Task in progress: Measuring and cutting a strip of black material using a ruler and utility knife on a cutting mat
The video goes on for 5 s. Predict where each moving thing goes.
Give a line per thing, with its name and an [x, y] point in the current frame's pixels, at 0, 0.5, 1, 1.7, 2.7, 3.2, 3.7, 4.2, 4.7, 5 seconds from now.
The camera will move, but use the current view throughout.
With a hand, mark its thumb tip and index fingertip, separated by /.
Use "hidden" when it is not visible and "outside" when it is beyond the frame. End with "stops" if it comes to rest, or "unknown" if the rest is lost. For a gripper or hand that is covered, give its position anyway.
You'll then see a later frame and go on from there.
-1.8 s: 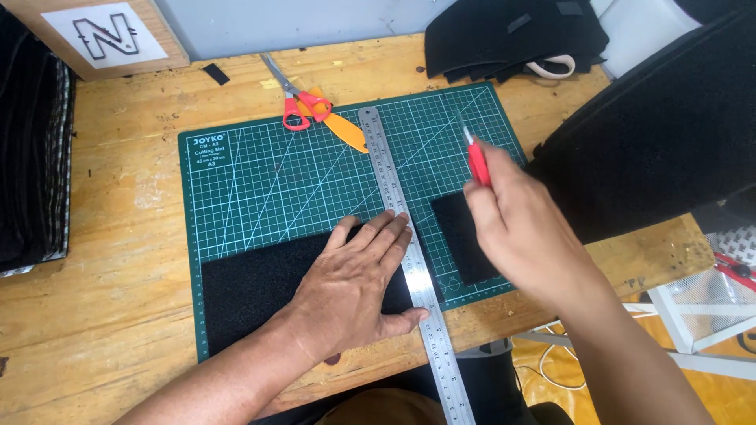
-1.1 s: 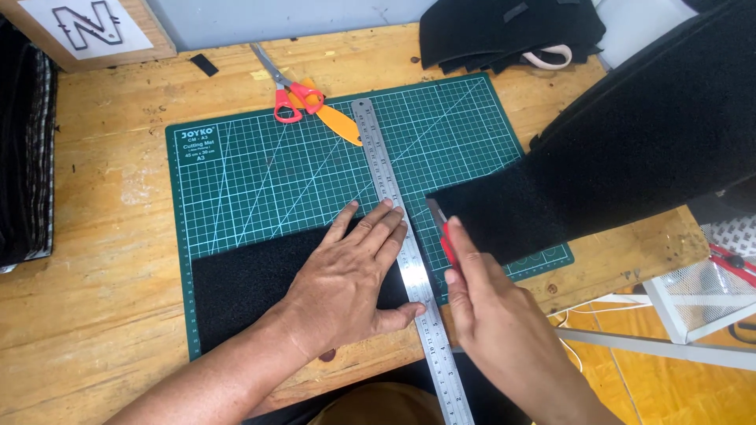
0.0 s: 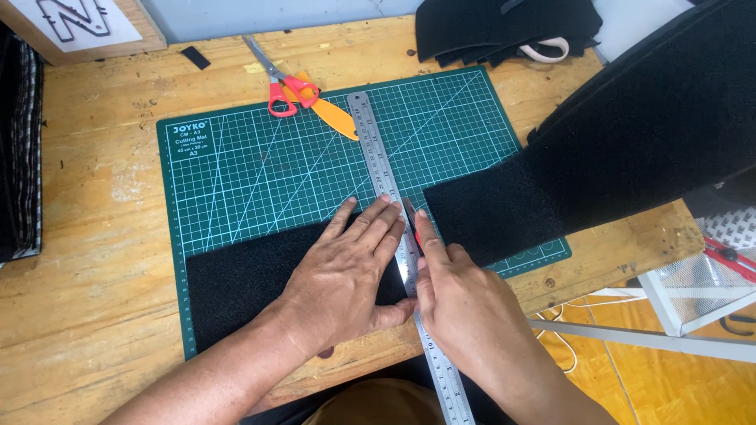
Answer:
red utility knife: [418, 237] [418, 240] [429, 255] [444, 296] [499, 315] [508, 193] stops
steel ruler: [409, 262] [409, 262] [409, 265] [406, 267] [413, 273] [393, 270] [393, 270] [393, 270] [385, 258] [407, 234]
black fabric rectangle: [289, 283] [288, 283] [288, 284] [287, 283] [290, 286] [291, 282] [278, 255] [278, 254] [275, 247] [278, 244]
left hand: [418, 308]/[404, 218] [410, 310]/[405, 219] [411, 312]/[405, 219] [419, 305]/[404, 217] [419, 306]/[402, 219] [401, 312]/[378, 209] [363, 304]/[343, 211] [362, 306]/[345, 210] [346, 298]/[338, 222] [325, 288]/[332, 231]
right hand: [419, 273]/[419, 213] [415, 284]/[415, 217] [418, 289]/[416, 223] [431, 354]/[432, 273] [488, 348]/[514, 278] [440, 252]/[461, 223] [454, 278]/[461, 275] [536, 332]/[533, 305] [406, 386]/[372, 359] [439, 362]/[422, 314]

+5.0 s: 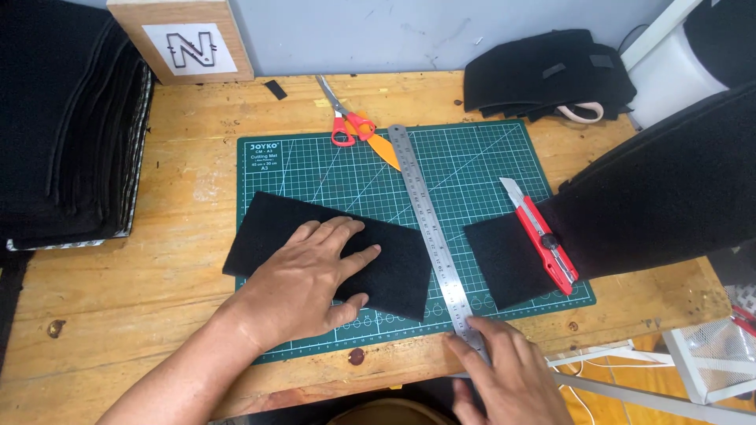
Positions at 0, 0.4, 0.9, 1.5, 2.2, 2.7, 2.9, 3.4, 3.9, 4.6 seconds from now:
steel ruler: [443, 262] [486, 237] [503, 224] stops
black fabric rectangle: [330, 255] [336, 251] [352, 236] [353, 227] [315, 239] [293, 231] [271, 213] [268, 209] [272, 205] [228, 208]
left hand: [365, 301]/[377, 250] [363, 309]/[379, 265] [374, 294]/[388, 276] [339, 257]/[356, 249] [302, 192]/[303, 168] [253, 151]/[263, 128] [226, 137]/[233, 115] [233, 142]/[234, 121] [247, 154]/[245, 132] [206, 151]/[176, 123]
right hand: [461, 389]/[449, 338] [528, 340]/[499, 294] [446, 271]/[452, 221] [355, 154]/[359, 154] [352, 179]/[351, 159] [341, 206]/[338, 186] [332, 241]/[329, 216] [328, 237]/[333, 220] [328, 229]/[336, 207] [299, 266]/[282, 233]

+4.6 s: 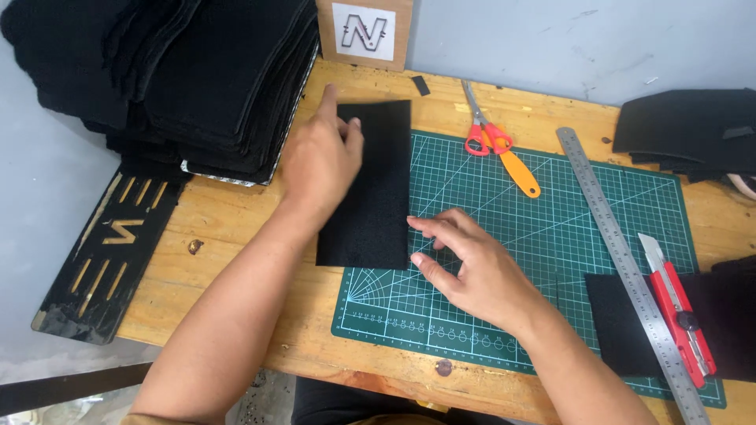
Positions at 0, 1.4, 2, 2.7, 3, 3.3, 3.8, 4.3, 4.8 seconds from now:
red utility knife: [678, 311] [678, 311] [678, 311] [690, 310] [686, 311] [667, 306] [656, 295] [647, 292] [526, 249]
steel ruler: [632, 281] [632, 281] [632, 281] [645, 301] [647, 295] [637, 293] [632, 284] [631, 283] [587, 275]
black fabric rectangle: [366, 185] [321, 142] [330, 149] stops
long black fabric strip: [726, 321] [726, 321] [726, 321] outside outside outside outside outside [751, 330]
left hand: [357, 128]/[339, 96] [359, 158]/[362, 130] [450, 225]/[459, 197] outside/[615, 369] outside/[604, 362] [554, 415]/[572, 357] [496, 406]/[508, 344] [450, 389]/[462, 336] [427, 382]/[439, 329]
right hand: [419, 261]/[408, 224] [435, 243]/[428, 215] [618, 345]/[636, 304] [657, 389]/[695, 358] [659, 379]/[693, 351] [633, 369]/[669, 338] [619, 356]/[653, 325] [601, 349]/[645, 325] outside/[705, 422]

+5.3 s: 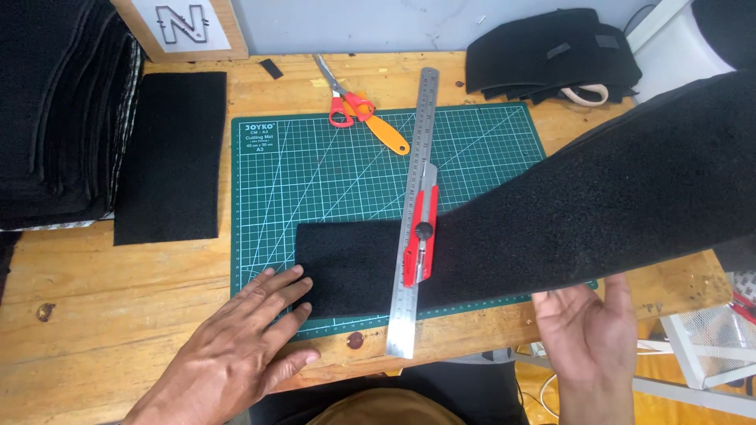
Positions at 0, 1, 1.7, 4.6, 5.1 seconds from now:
long black fabric strip: [561, 218] [543, 210] [537, 214] [461, 225] [457, 230]
left hand: [318, 358]/[309, 312] [303, 355]/[294, 310] [286, 348]/[272, 306] [268, 347]/[254, 301] [267, 348]/[253, 303]
right hand: [616, 256]/[582, 229] [561, 260]/[729, 247] [623, 258]/[721, 234] unknown

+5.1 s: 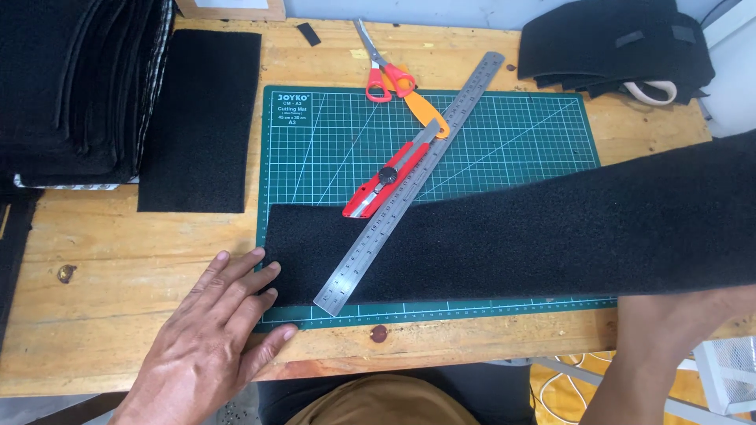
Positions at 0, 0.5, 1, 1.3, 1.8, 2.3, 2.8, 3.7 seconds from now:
long black fabric strip: [532, 240] [535, 254] [538, 253] [541, 254] [539, 254] [514, 254] [479, 263] [470, 265]
left hand: [293, 333]/[282, 286] [293, 336]/[279, 292] [292, 338]/[279, 296] [294, 337]/[282, 296] [293, 339]/[280, 298] [266, 324]/[276, 304] [243, 328]/[267, 303] [245, 333]/[260, 310]

